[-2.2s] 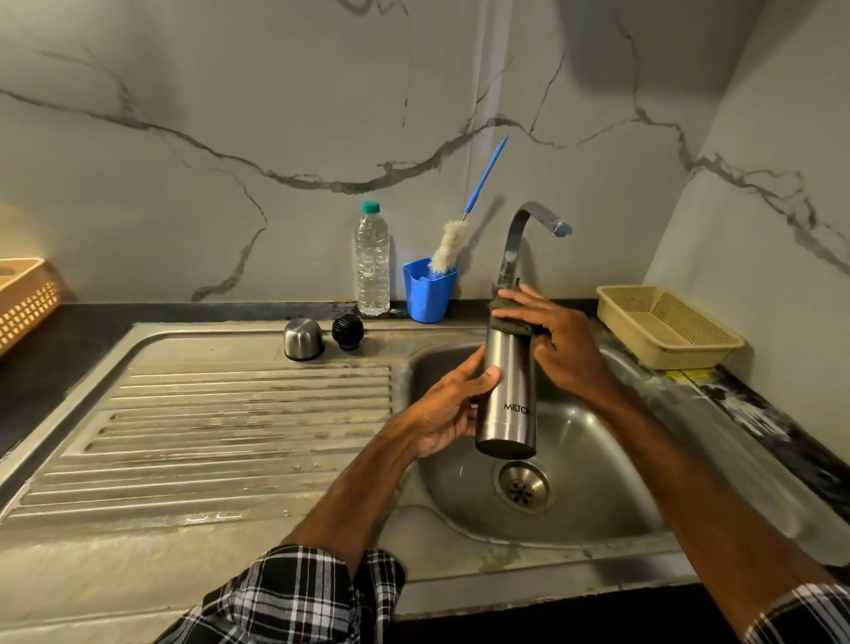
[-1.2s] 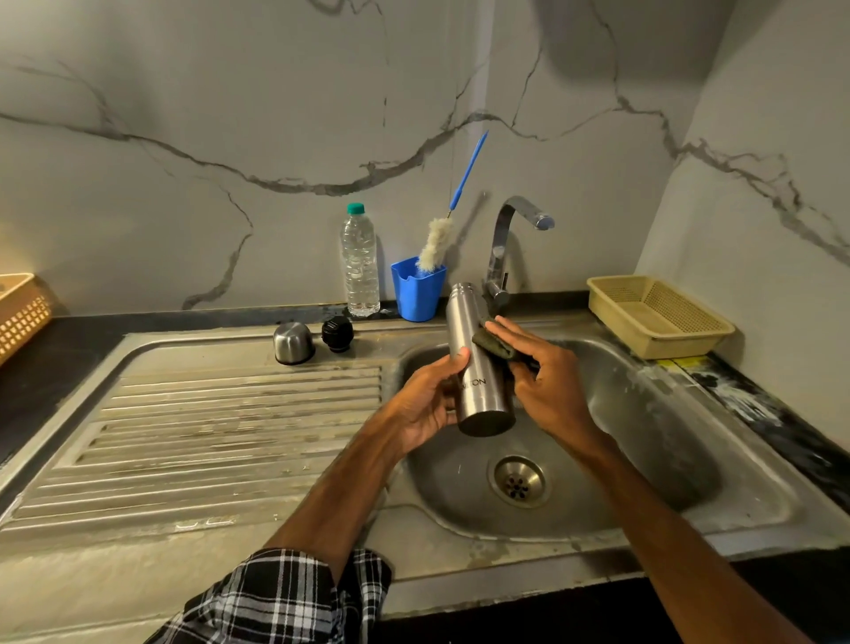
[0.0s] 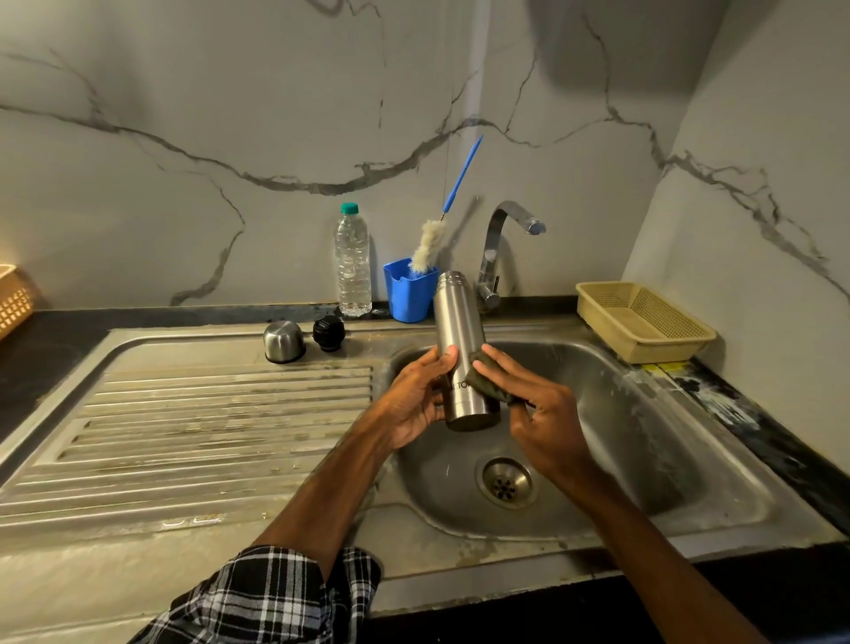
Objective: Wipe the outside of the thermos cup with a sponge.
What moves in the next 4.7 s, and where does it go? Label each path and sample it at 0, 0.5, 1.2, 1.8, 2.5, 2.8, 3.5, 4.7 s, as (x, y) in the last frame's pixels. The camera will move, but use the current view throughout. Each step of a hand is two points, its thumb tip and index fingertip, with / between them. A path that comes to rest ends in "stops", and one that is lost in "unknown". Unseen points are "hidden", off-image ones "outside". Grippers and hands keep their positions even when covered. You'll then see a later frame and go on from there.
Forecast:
stainless steel thermos: (462, 348) (462, 345) (471, 365) (486, 377) (441, 347) (428, 343) (435, 340) (483, 374)
dark green sponge: (489, 380) (476, 374) (481, 335) (510, 320) (471, 350) (459, 379) (474, 370) (512, 339)
left hand: (457, 356)/(465, 355) (457, 353)/(465, 352) (467, 364)/(476, 361) (481, 379)/(491, 370) (432, 338)/(444, 349) (414, 335)/(430, 349) (447, 347)/(428, 342) (477, 374)/(488, 369)
right hand: (513, 402)/(481, 359) (497, 391)/(463, 360) (498, 348)/(472, 315) (532, 339)/(507, 299) (489, 364)/(468, 325) (481, 395)/(449, 359) (494, 386)/(466, 346) (522, 358)/(506, 314)

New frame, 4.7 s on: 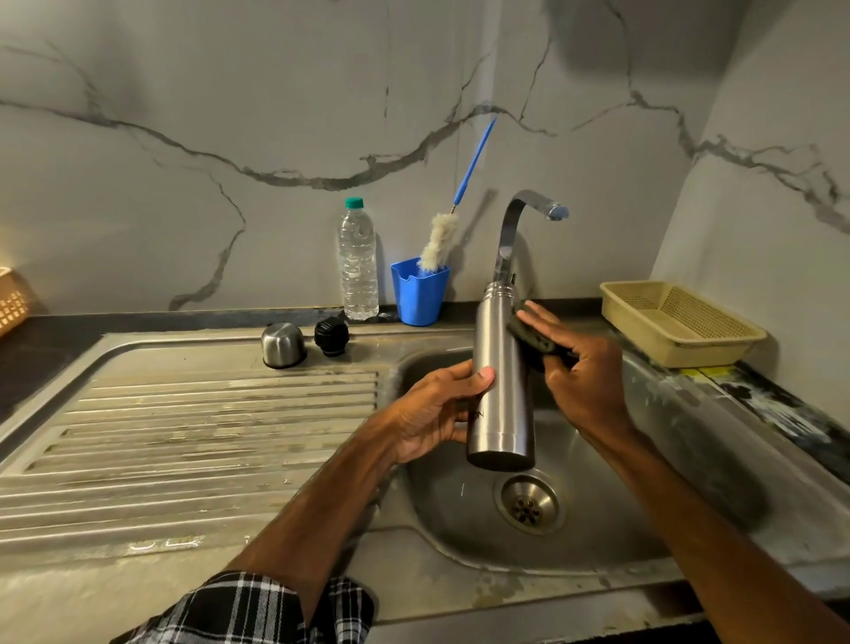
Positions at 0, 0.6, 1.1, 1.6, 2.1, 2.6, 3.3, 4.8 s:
stainless steel thermos: (501, 374) (509, 392) (474, 357) (435, 341) (445, 346) (426, 336) (484, 366) (457, 334)
dark green sponge: (534, 336) (559, 325) (506, 345) (478, 386) (484, 370) (482, 386) (510, 344) (496, 345)
left hand: (494, 374)/(507, 370) (505, 388)/(514, 384) (460, 354)/(471, 361) (442, 337)/(440, 352) (448, 344)/(445, 354) (434, 333)/(437, 348) (481, 364)/(485, 365) (455, 338)/(461, 348)
right hand: (545, 358)/(526, 307) (559, 349)/(552, 298) (513, 372)/(507, 316) (502, 393)/(464, 354) (502, 386)/(471, 343) (502, 393)/(468, 356) (524, 363)/(501, 316) (509, 370)/(491, 319)

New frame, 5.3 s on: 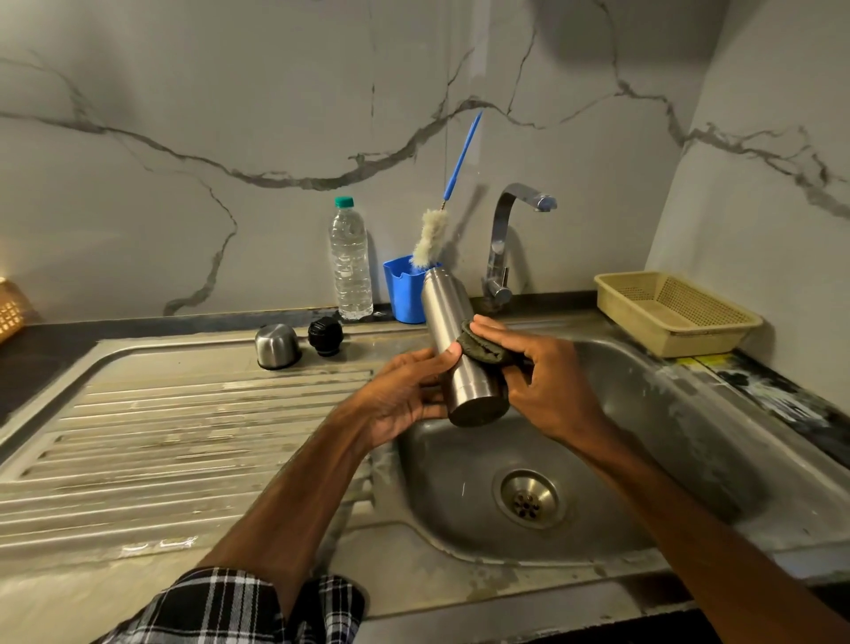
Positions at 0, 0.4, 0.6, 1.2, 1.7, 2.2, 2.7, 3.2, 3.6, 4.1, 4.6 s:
stainless steel thermos: (460, 345) (420, 316) (429, 319) (460, 337) (488, 357) (506, 377) (469, 350) (425, 328) (422, 323) (463, 336) (486, 358)
dark green sponge: (486, 348) (471, 374) (478, 367) (491, 356) (520, 327) (557, 305) (501, 342) (469, 372) (472, 369) (486, 354) (536, 306)
left hand: (459, 355)/(466, 355) (423, 328)/(430, 326) (429, 334)/(437, 329) (457, 353)/(465, 345) (478, 366)/(490, 357) (485, 387)/(505, 370) (453, 353)/(468, 355) (426, 330)/(435, 340) (424, 329)/(428, 337) (457, 347)/(469, 340) (471, 360)/(489, 357)
right hand: (503, 369)/(478, 319) (496, 385)/(462, 344) (495, 381)/(468, 335) (510, 368)/(484, 324) (534, 348)/(512, 295) (566, 336)/(548, 276) (509, 371)/(492, 321) (490, 384)/(457, 341) (490, 379)/(456, 347) (503, 368)/(474, 324) (548, 329)/(532, 273)

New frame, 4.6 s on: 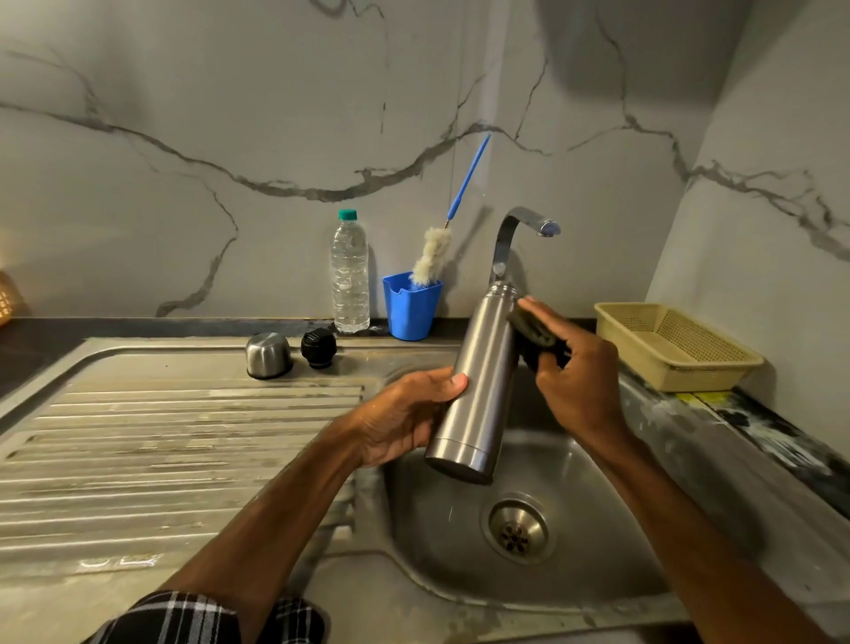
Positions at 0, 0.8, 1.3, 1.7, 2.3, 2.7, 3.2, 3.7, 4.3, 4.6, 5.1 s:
stainless steel thermos: (481, 381) (486, 389) (462, 365) (430, 335) (444, 340) (464, 364) (481, 388) (465, 361) (433, 341) (436, 334) (454, 347)
dark green sponge: (534, 331) (537, 345) (493, 369) (465, 395) (470, 390) (504, 365) (523, 358) (512, 359) (470, 402) (477, 391) (493, 373)
left hand: (464, 383)/(484, 380) (472, 386)/(488, 392) (459, 372)/(468, 377) (432, 341)/(441, 352) (441, 344)/(445, 356) (459, 372)/(469, 362) (475, 388)/(484, 382) (454, 357)/(461, 371) (430, 346)/(438, 360) (427, 344)/(440, 353) (446, 356)/(458, 363)
right hand: (545, 355)/(532, 297) (533, 368)/(531, 315) (502, 392)/(486, 334) (483, 411)/(450, 361) (487, 406)/(455, 361) (510, 380)/(490, 333) (533, 373)/(507, 331) (508, 380)/(500, 329) (479, 416)/(449, 372) (483, 409)/(462, 361) (501, 389)/(480, 339)

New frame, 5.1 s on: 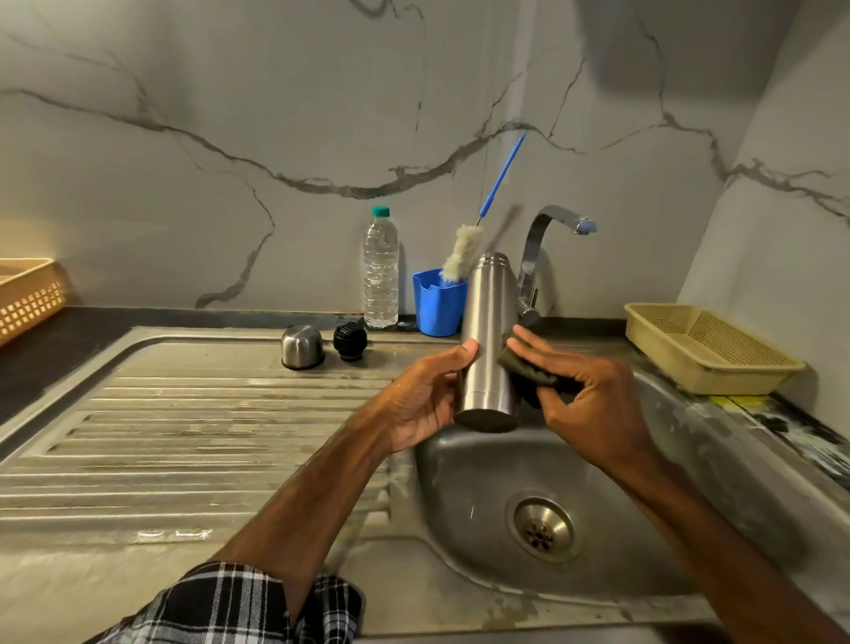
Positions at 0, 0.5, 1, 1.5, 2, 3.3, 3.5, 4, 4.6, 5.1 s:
stainless steel thermos: (489, 343) (515, 371) (522, 406) (504, 396) (492, 357) (492, 353) (500, 361) (481, 349) (481, 344) (486, 338)
dark green sponge: (529, 369) (547, 362) (583, 342) (565, 348) (545, 373) (573, 406) (595, 406) (547, 424) (588, 403) (565, 422)
left hand: (483, 351)/(491, 359) (501, 369)/(508, 366) (513, 396)/(524, 403) (502, 389)/(507, 393) (490, 351)/(505, 363) (498, 335)/(495, 347) (513, 342)/(508, 352) (491, 332)/(490, 348) (500, 331)/(482, 345) (502, 331)/(482, 338)
right hand: (536, 386)/(517, 335) (555, 377)/(537, 329) (583, 364)/(575, 310) (572, 368)/(556, 310) (535, 388)/(522, 335) (585, 429)/(576, 366) (595, 422)/(599, 355) (572, 446)/(534, 388) (600, 420)/(575, 353) (567, 421)/(571, 377)

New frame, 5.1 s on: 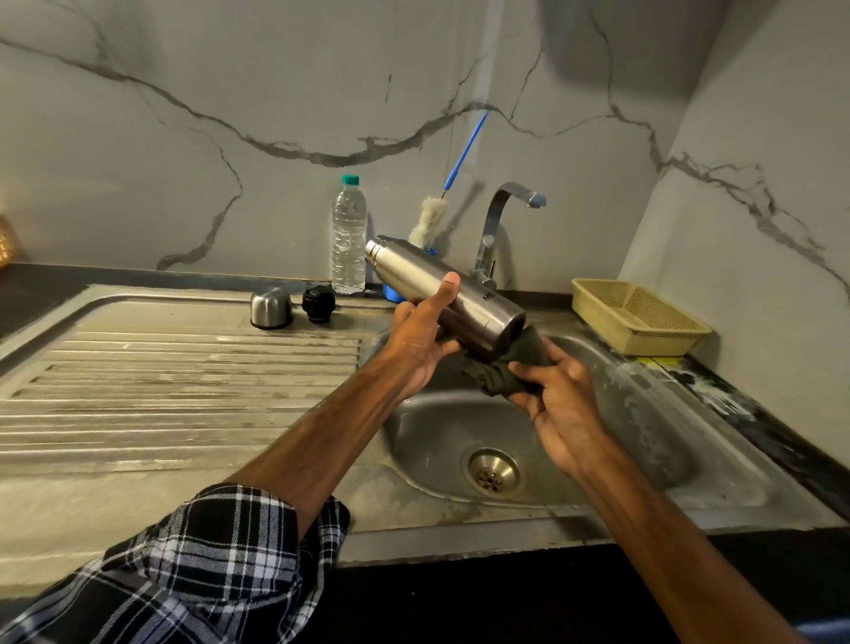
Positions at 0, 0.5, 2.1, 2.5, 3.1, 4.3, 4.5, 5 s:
stainless steel thermos: (446, 296) (439, 288) (456, 309) hidden hidden (413, 306) (413, 307) (402, 303)
dark green sponge: (511, 368) (515, 369) (518, 372) (505, 372) (488, 372) (464, 373) (465, 375) (455, 371)
left hand: (460, 287)/(443, 298) (474, 300)/(430, 292) (486, 331)/(440, 298) unknown

